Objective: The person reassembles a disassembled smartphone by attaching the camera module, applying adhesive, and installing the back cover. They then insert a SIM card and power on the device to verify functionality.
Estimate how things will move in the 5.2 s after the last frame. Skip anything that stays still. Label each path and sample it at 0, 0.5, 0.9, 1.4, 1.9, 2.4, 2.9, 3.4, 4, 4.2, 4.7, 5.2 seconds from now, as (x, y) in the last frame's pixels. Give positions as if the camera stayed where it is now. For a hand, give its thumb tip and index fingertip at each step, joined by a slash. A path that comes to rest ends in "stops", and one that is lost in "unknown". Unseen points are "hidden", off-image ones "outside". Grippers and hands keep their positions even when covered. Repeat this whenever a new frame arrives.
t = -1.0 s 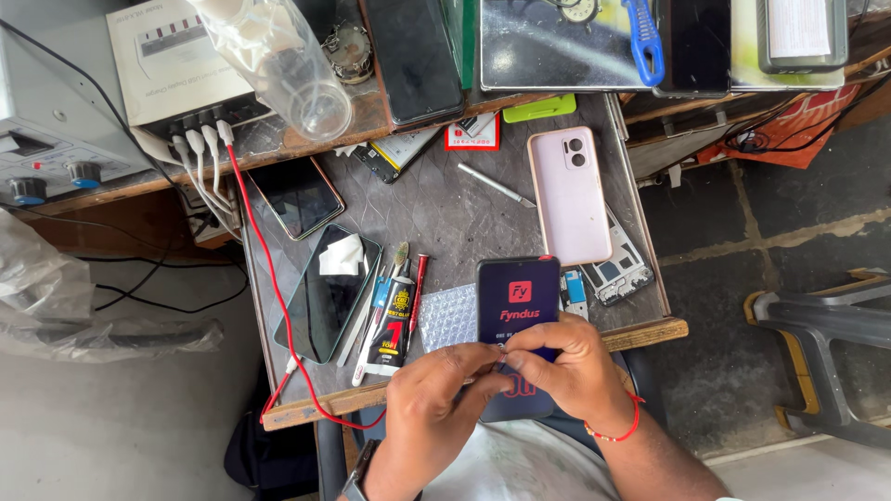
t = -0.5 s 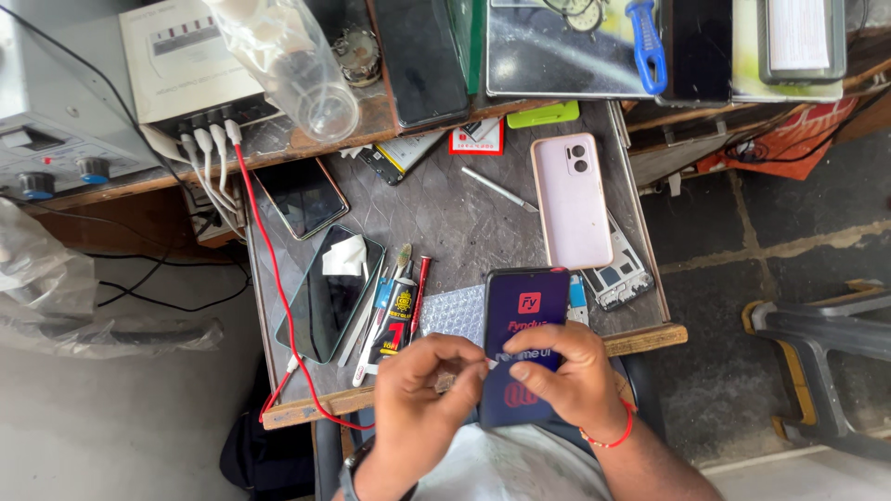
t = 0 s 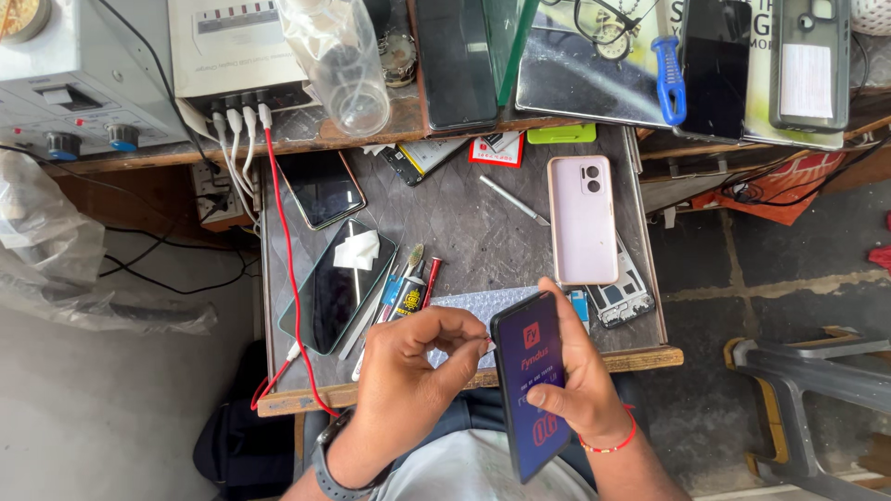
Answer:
black smartphone with printed screen film: (532, 383) (530, 375) (528, 386) (525, 391) (491, 333) (530, 327) (642, 318) (620, 318) (548, 316) (556, 316) (566, 297) (566, 283)
bubble wrap sheet: (480, 309) (480, 309) (480, 309) (480, 309) (480, 309) (480, 309) (530, 325) (519, 313) (491, 285) stops
grey pull-out work tray with wooden edge: (459, 257) (459, 257) (459, 257) (459, 257) (459, 257) (459, 257) (459, 257) (459, 257) (459, 257) (459, 257) (459, 257) (458, 178)
left hand: (481, 345)/(479, 333) (473, 352)/(471, 326) (472, 387)/(488, 338) (488, 370)/(499, 327) (430, 304)/(438, 280) (474, 294)/(488, 276) (502, 346)/(504, 285) (458, 335)/(459, 304) (487, 328)/(494, 292) (487, 345)/(498, 316) (488, 352)/(500, 336) (470, 271)/(486, 251)
right hand: (527, 395)/(547, 283) (522, 395)/(567, 301) (526, 410)/(560, 304) (517, 414)/(546, 302) (539, 388)/(529, 325) (565, 378)/(554, 335) (636, 374)/(638, 307) (631, 335)/(627, 291) (551, 362)/(558, 294) (589, 328)/(567, 293) (565, 356)/(580, 276) (567, 349)/(578, 260)

